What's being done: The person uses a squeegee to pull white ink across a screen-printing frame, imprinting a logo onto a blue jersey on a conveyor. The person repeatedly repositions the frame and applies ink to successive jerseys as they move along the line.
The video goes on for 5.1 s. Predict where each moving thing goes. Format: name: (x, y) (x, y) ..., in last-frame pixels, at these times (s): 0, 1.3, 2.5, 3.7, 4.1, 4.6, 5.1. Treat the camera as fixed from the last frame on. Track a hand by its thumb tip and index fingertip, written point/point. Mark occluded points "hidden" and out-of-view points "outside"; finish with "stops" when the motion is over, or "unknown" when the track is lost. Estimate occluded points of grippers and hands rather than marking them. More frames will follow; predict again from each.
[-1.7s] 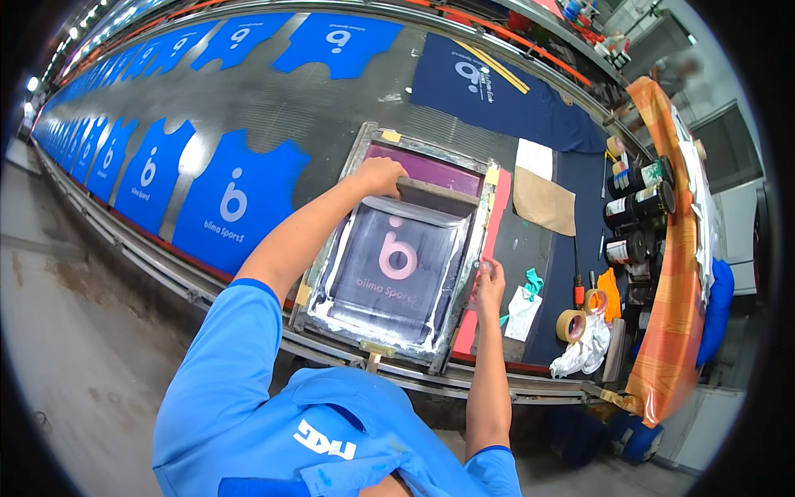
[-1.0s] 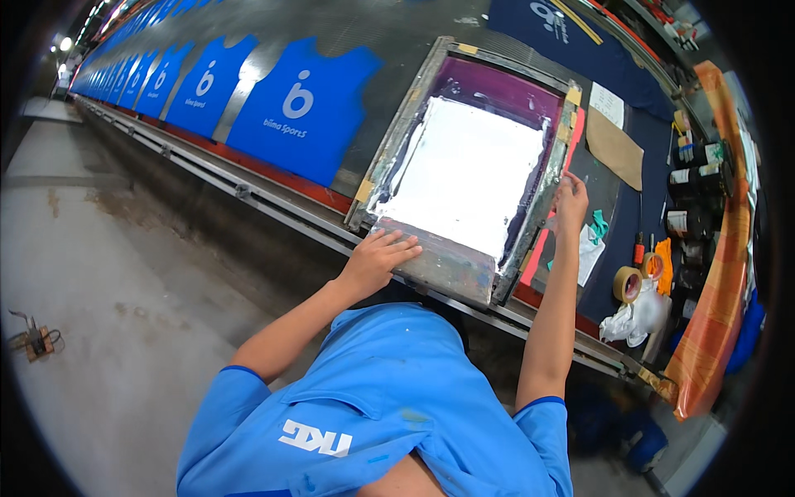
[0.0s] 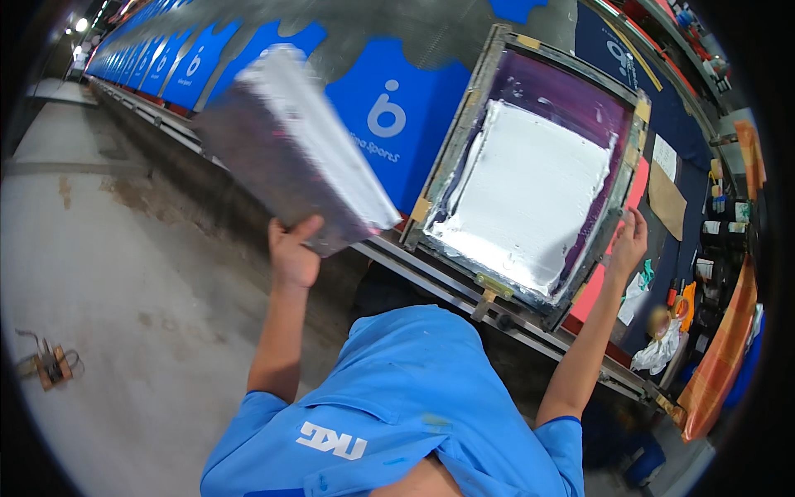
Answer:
metal screen-printing frame: (537, 174) (466, 161) (436, 121) (436, 121) (436, 121) (436, 121) (447, 135)
ink-stained squeegee: (296, 152) (405, 134) (475, 92) (415, 207) (409, 207) (432, 189) (482, 90)
left hand: (317, 218)/(302, 194) (414, 181)/(396, 161) (435, 88)/(446, 75) (376, 195)/(387, 182) (374, 203)/(386, 185) (419, 193)/(403, 168) (468, 94)/(446, 75)
right hand: (631, 214)/(628, 208) (546, 192)/(544, 190) (502, 116)/(514, 104) (453, 227)/(456, 212) (443, 227)/(444, 211) (449, 204)/(464, 197) (529, 192)/(539, 187)

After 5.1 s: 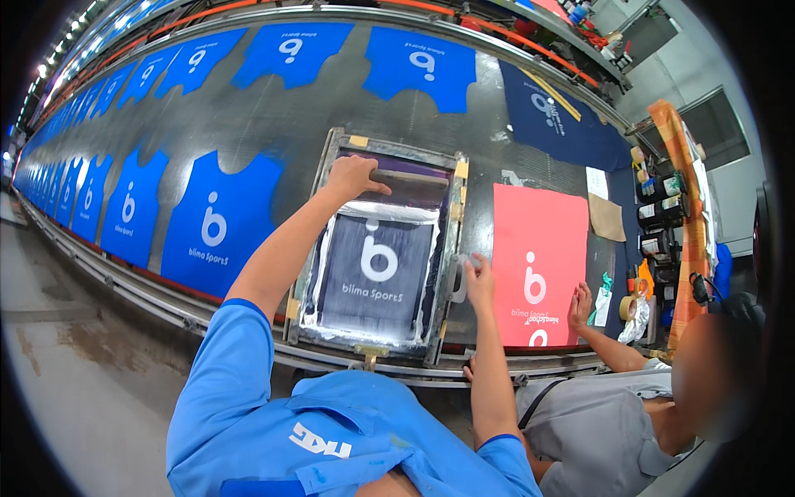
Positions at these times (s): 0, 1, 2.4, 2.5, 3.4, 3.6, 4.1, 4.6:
metal screen-printing frame: (383, 245) (370, 269) (352, 270) (357, 273) (384, 315) stops
ink-stained squeegee: (404, 188) (370, 351) (324, 340) (330, 336) (402, 232) (405, 230) (393, 320) (387, 308)
left hand: (392, 197)/(366, 179) (340, 356)/(357, 344) (276, 343)/(291, 333) (278, 342)/(293, 330) (358, 239)/(360, 219) (362, 239)/(362, 219) (348, 316)/(350, 312) (368, 312)/(349, 300)
right hand: (468, 263)/(475, 254) (474, 250)/(471, 247) (411, 252)/(411, 252) (417, 253)/(416, 253) (438, 245)/(446, 222) (437, 246)/(448, 229) (430, 323)/(436, 315) (410, 317)/(421, 301)

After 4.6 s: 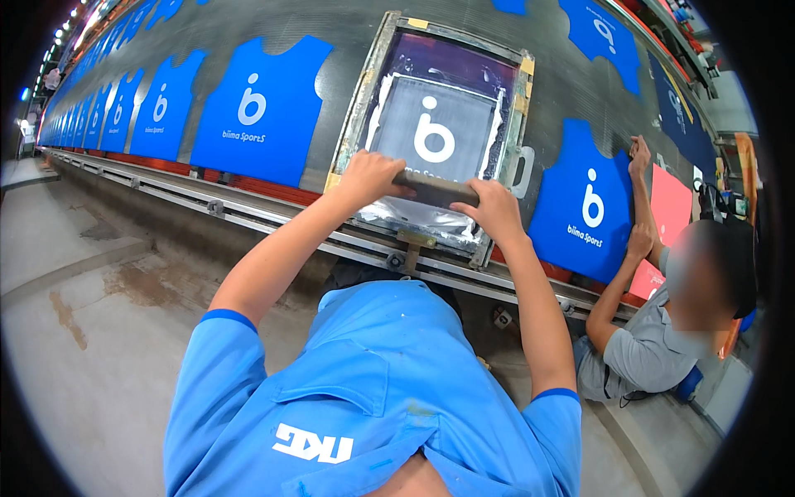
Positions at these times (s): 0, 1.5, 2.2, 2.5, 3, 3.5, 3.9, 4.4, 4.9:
metal screen-printing frame: (437, 134) (450, 135) (423, 116) (421, 121) (405, 125) stops
ink-stained squeegee: (432, 190) (438, 224) (413, 213) (416, 219) (433, 83) (440, 59) (428, 116) (399, 219) (413, 178)
left hand: (410, 192)/(391, 175) (393, 224)/(413, 213) (363, 208)/(372, 193) (352, 211)/(371, 200) (382, 88)/(386, 69) (388, 63)/(397, 42) (378, 117)/(380, 102) (361, 213)/(361, 196) (391, 184)/(377, 159)
right hand: (456, 205)/(472, 190) (550, 140)/(547, 137) (526, 139)/(520, 137) (527, 142)/(523, 140) (511, 156)/(516, 151) (474, 81)/(487, 68) (465, 132)/(478, 125) (442, 231)/(446, 214) (427, 195)/(450, 182)

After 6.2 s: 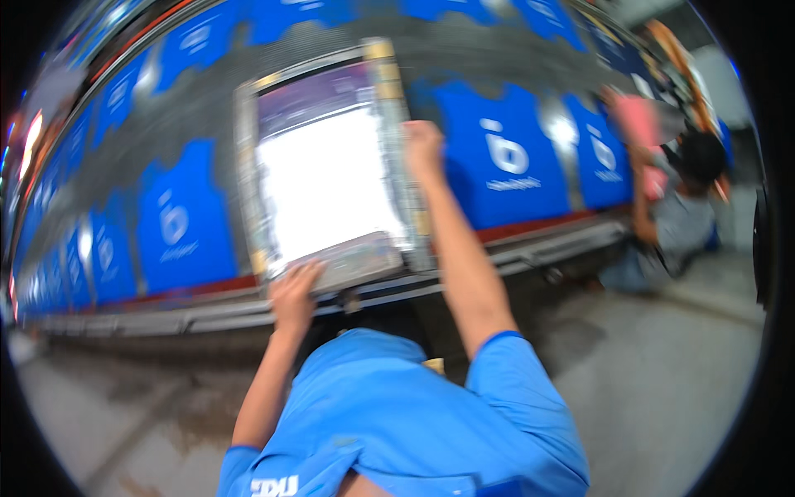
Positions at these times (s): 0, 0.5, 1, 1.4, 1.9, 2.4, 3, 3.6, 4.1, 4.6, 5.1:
metal screen-printing frame: (329, 171) (314, 170) (318, 177) (297, 174) (297, 174) (297, 174) (297, 174) (367, 199) (378, 164) (367, 161) (354, 168)
ink-stained squeegee: (348, 262) (348, 256) (370, 274) (349, 134) (357, 132) (382, 222) (388, 231) (388, 136) (393, 184) (399, 240) (386, 257)
left hand: (306, 293)/(322, 263) (311, 279)/(306, 259) (318, 296)/(328, 277) (309, 160)/(305, 139) (316, 156)/(313, 133) (332, 236)/(338, 226) (375, 248)/(344, 236) (368, 156)/(353, 135) (361, 202)/(366, 184) (363, 264)/(359, 247) (337, 278)/(342, 265)
right hand: (412, 130)/(406, 126) (416, 127)/(412, 128) (434, 151)/(432, 152) (446, 162)/(449, 146) (398, 138)/(403, 116) (427, 218)/(425, 204) (413, 238)/(430, 215) (469, 183)/(471, 177) (458, 138)/(458, 135) (458, 125)/(455, 126) (446, 140)/(444, 141)

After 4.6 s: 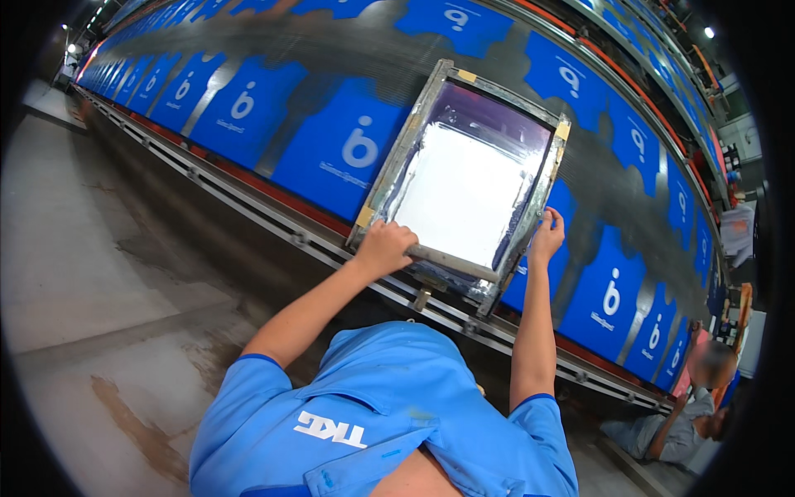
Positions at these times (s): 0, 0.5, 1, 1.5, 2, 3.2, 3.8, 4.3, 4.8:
metal screen-printing frame: (466, 186) (449, 182) (450, 185) (450, 185) (450, 185) (450, 185) (448, 195) (456, 194) (451, 189)
ink-stained squeegee: (445, 265) (425, 270) (476, 153) (490, 123) (470, 171) (447, 241) (490, 136) (449, 241) (424, 274)
left hand: (403, 261)/(411, 247) (376, 257)/(387, 250) (436, 146)/(442, 139) (452, 116)/(457, 104) (432, 158)/(439, 149) (428, 238)/(412, 214) (464, 133)/(466, 114) (404, 229)/(425, 224) (380, 264)/(390, 248)
right hand: (547, 212)/(544, 210) (531, 217)/(528, 215) (527, 211)/(533, 206) (513, 147)/(526, 135) (499, 191)/(513, 188) (469, 258)/(480, 253) (527, 222)/(532, 217) (534, 216)/(534, 213) (538, 219)/(535, 217)

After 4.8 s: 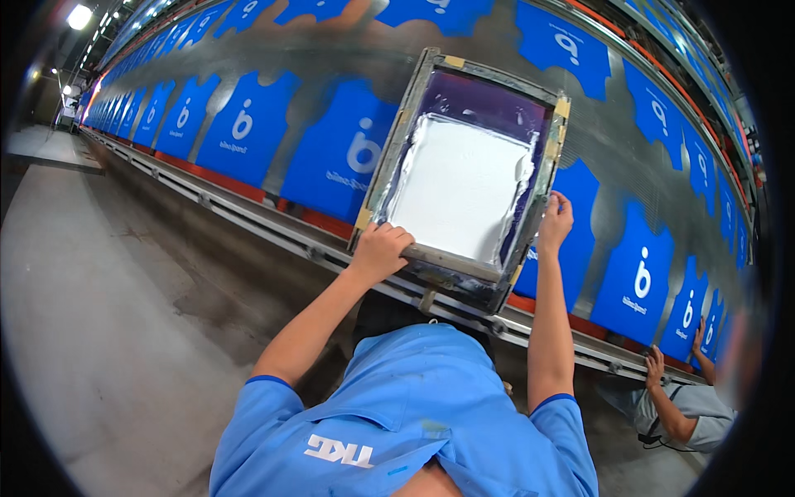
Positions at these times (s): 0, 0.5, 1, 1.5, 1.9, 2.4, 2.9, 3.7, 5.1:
metal screen-printing frame: (466, 178) (455, 164) (445, 177) (434, 168) (434, 168) (434, 168) (434, 168) (438, 191) (442, 197)
ink-stained squeegee: (445, 265) (432, 262) (435, 185) (471, 118) (465, 129) (412, 244) (427, 225) (469, 150) (421, 288)
left hand: (401, 259)/(409, 243) (384, 251)/(398, 243) (392, 180)/(400, 172) (429, 116)/(431, 104) (423, 125)/(427, 114) (376, 227)/(382, 224) (407, 234)/(391, 207) (437, 154)/(442, 136) (373, 272)/(385, 268)
right hand: (554, 196)/(551, 195) (546, 195)/(543, 193) (528, 190)/(525, 189) (504, 135)/(511, 117) (492, 148)/(505, 140) (456, 251)/(454, 242) (438, 241)/(465, 233) (516, 218)/(516, 214) (532, 223)/(529, 219)

